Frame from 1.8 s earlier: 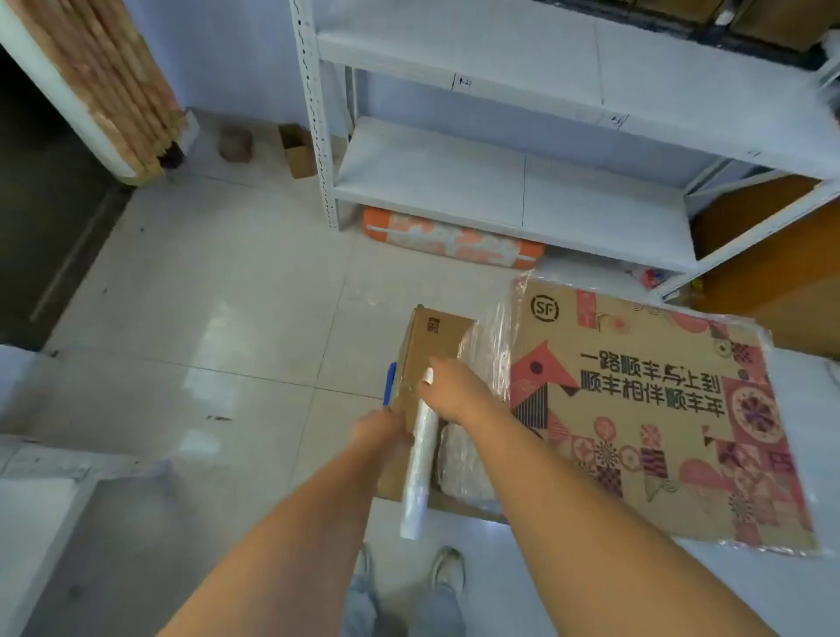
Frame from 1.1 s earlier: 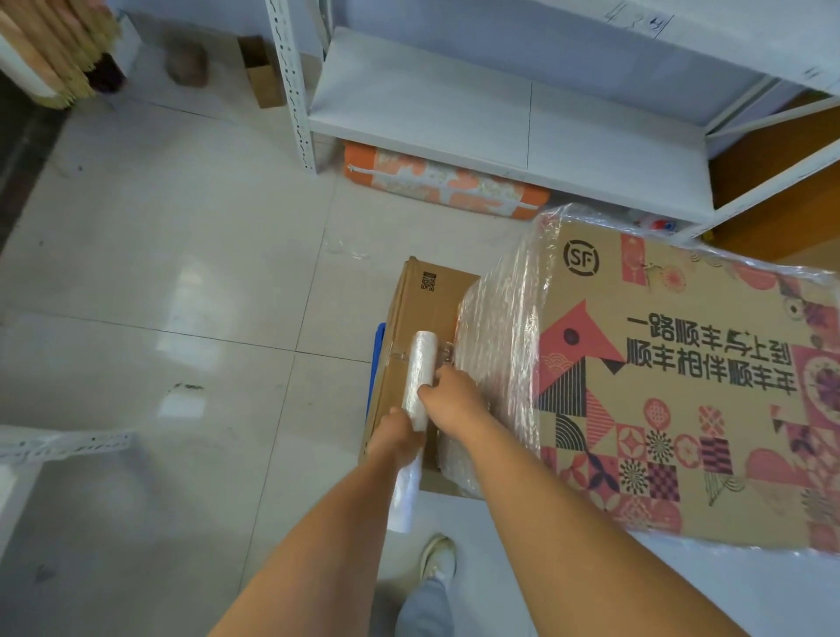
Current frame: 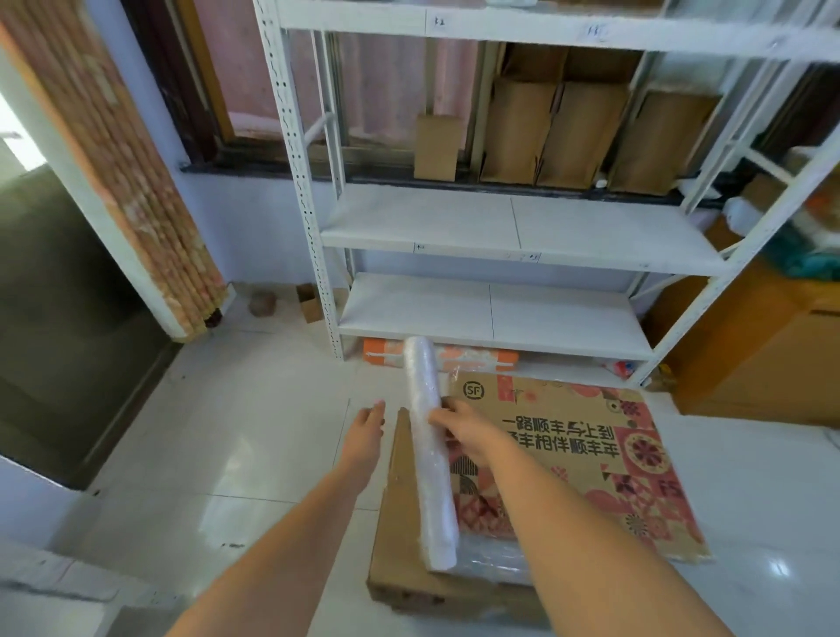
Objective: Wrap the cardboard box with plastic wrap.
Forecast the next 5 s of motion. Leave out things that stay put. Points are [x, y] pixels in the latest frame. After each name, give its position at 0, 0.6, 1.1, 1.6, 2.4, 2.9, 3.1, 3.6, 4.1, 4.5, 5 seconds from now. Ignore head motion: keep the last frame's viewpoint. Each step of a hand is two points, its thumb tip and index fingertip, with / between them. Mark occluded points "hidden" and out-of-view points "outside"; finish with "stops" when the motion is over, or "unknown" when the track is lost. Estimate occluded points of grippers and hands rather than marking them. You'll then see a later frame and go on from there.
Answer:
roll of clear plastic wrap: [430, 453] [507, 432] [575, 441] [587, 443] [600, 508] [597, 545] [570, 554] [561, 577] [559, 620] [548, 632] [549, 619]
left hand: [383, 401]/[389, 416] [469, 366]/[474, 373] [496, 350]/[497, 356] [496, 510]/[495, 502] [499, 432]/[508, 430] [464, 478]/[472, 473] [434, 486]/[442, 483] [402, 520]/[412, 522] [411, 555]/[410, 544] [401, 538]/[412, 540] [395, 528]/[409, 536]
right hand: [427, 417]/[424, 409] [507, 396]/[496, 386] [557, 393]/[579, 381] [568, 383]/[601, 370] [590, 454]/[596, 436] [561, 502]/[579, 484] [555, 537]/[556, 498] [534, 563]/[553, 535] [536, 617]/[556, 590] [540, 617]/[551, 584] [537, 605]/[557, 591]

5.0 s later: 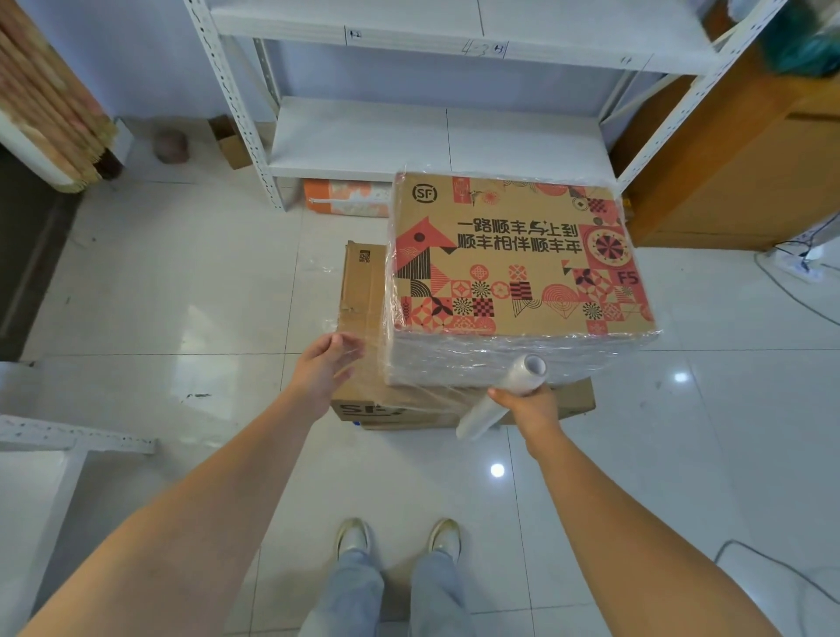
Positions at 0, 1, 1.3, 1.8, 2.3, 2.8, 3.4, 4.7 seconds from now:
roll of clear plastic wrap: [500, 399] [487, 380] [484, 376] [484, 374] [483, 375] [484, 375] [486, 374] [499, 366]
left hand: [340, 336]/[356, 341] [346, 302]/[355, 305] [372, 289]/[382, 291] [398, 288]/[389, 289] [345, 317]/[364, 351] [392, 313]/[397, 339] [388, 303]/[395, 317] [432, 264]/[397, 258]
right hand: [488, 389]/[509, 378] [484, 377]/[495, 374] [485, 375]/[499, 374] [485, 372]/[494, 371] [485, 371]/[492, 370] [486, 372]/[495, 366] [489, 373]/[498, 367] [492, 373]/[506, 355]

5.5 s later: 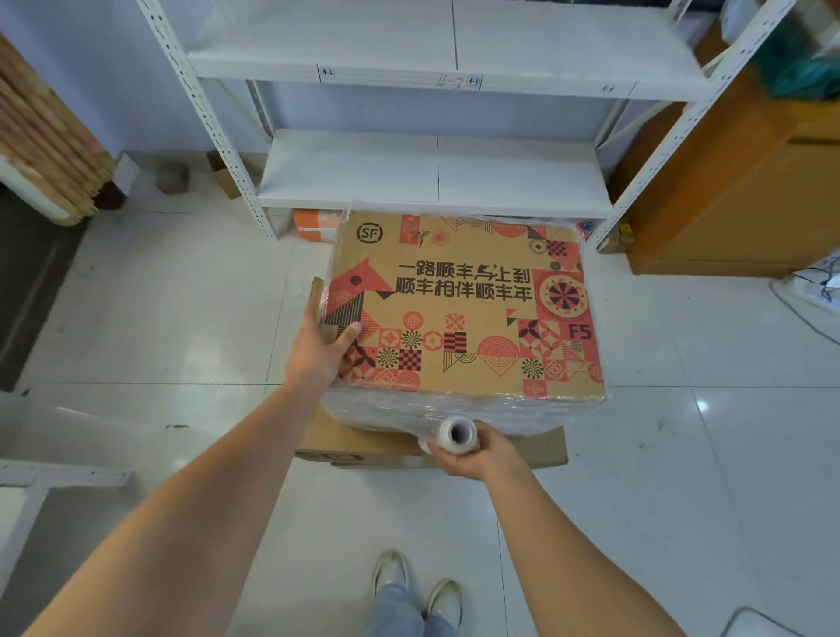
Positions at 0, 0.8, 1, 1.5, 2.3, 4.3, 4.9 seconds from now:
roll of clear plastic wrap: [448, 437] [465, 443] [478, 439] [489, 449] [524, 440] [597, 419] [606, 400]
left hand: [359, 319]/[313, 295] [423, 330]/[424, 307] [422, 329]/[430, 303] [421, 332]/[430, 305] [425, 334]/[430, 308] [492, 310]/[439, 305] [493, 315]/[438, 312]
right hand: [451, 420]/[433, 431] [460, 423]/[449, 430] [477, 431]/[469, 428] [476, 441]/[483, 445] [522, 430]/[521, 432] [586, 416]/[580, 438] unknown

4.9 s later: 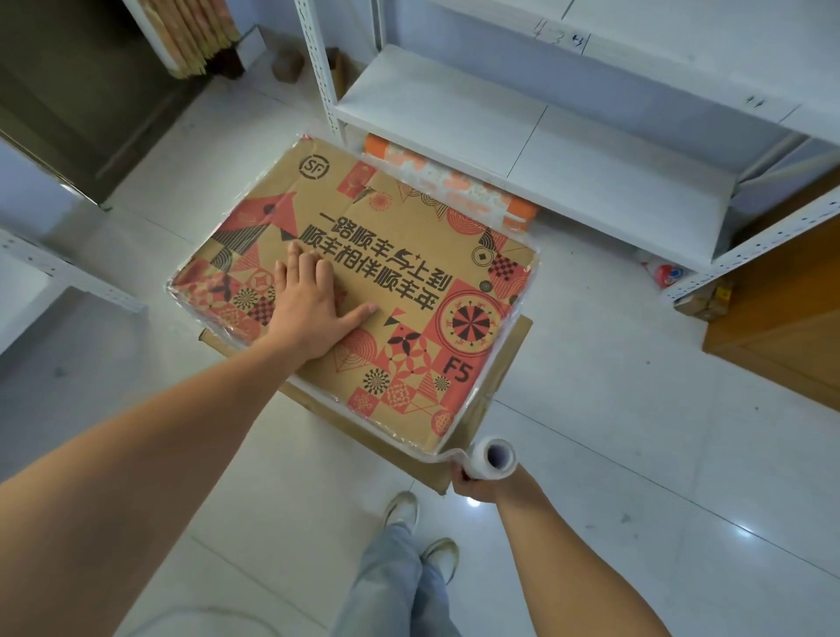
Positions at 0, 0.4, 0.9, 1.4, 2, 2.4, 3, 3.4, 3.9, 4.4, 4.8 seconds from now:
roll of clear plastic wrap: [487, 455] [503, 447] [523, 436] [521, 411] [547, 381] [551, 377] [554, 352] [546, 333] [553, 299] [541, 280] [530, 271]
left hand: [374, 303]/[326, 273] [380, 303]/[326, 274] [381, 299]/[364, 282] [415, 289]/[361, 284] [421, 290]/[364, 283] [417, 294]/[366, 280] [438, 268]/[384, 269] [434, 268]/[383, 263] [433, 268]/[383, 262] [429, 276]/[381, 268] [422, 265]/[393, 261]

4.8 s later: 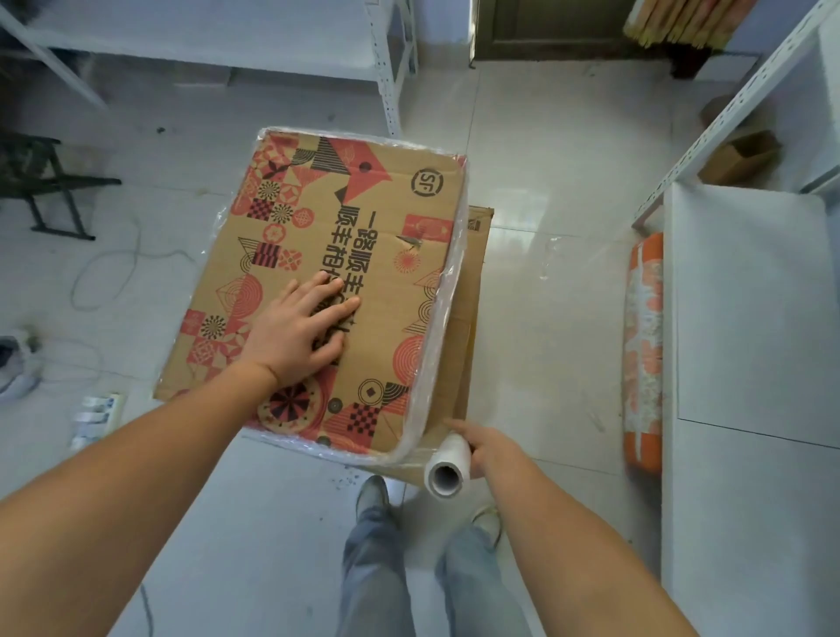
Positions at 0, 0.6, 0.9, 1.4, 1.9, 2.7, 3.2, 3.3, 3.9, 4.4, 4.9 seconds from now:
roll of clear plastic wrap: [449, 465] [476, 457] [478, 420] [502, 414] [511, 389] [510, 347] [526, 334] [528, 328] [525, 308] [524, 291] [510, 261]
left hand: [341, 328]/[351, 299] [358, 328]/[353, 307] [359, 329]/[354, 308] [359, 330]/[357, 310] [389, 266]/[353, 287] [392, 270]/[348, 242] [392, 261]/[349, 241] [391, 264]/[348, 243] [390, 270]/[346, 238] [374, 228]/[366, 262] [375, 222]/[344, 261]
right hand: [435, 430]/[438, 448] [452, 420]/[458, 434] [481, 396]/[481, 408] [495, 376]/[496, 387] [493, 353]/[501, 364] [475, 330]/[488, 345] [479, 322]/[498, 328] [487, 308]/[501, 320] [488, 287]/[502, 302] [483, 270]/[497, 282] [484, 255]/[495, 266]

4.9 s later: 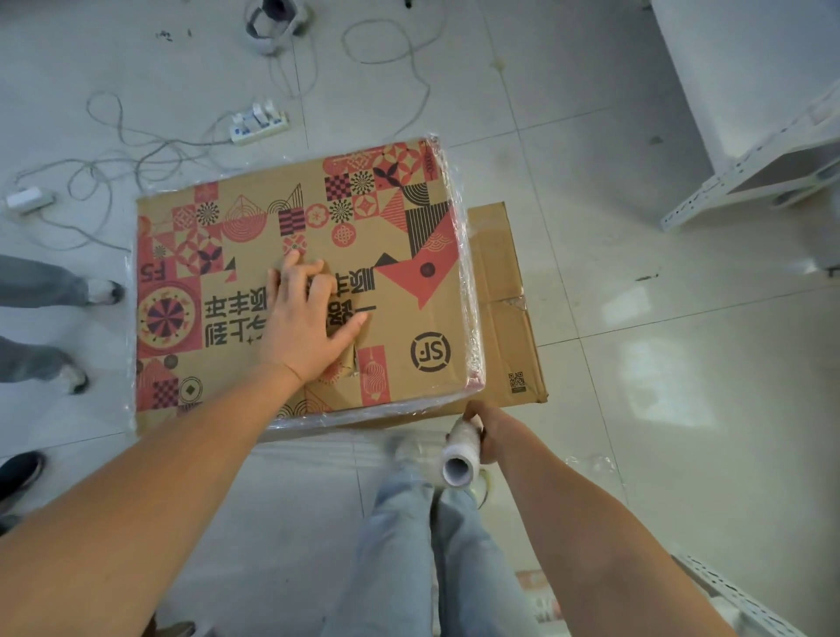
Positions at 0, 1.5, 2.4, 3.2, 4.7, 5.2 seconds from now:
roll of clear plastic wrap: [463, 450] [490, 413] [512, 393] [505, 351] [514, 320] hidden
left hand: [363, 312]/[327, 294] [357, 312]/[319, 296] [359, 314]/[322, 299] [370, 263]/[331, 263] [381, 248]/[330, 256] [371, 241]/[327, 240]
right hand: [453, 420]/[460, 432] [500, 362]/[502, 381] [502, 347]/[504, 375] [499, 329]/[499, 340] [477, 287]/[488, 310] unknown

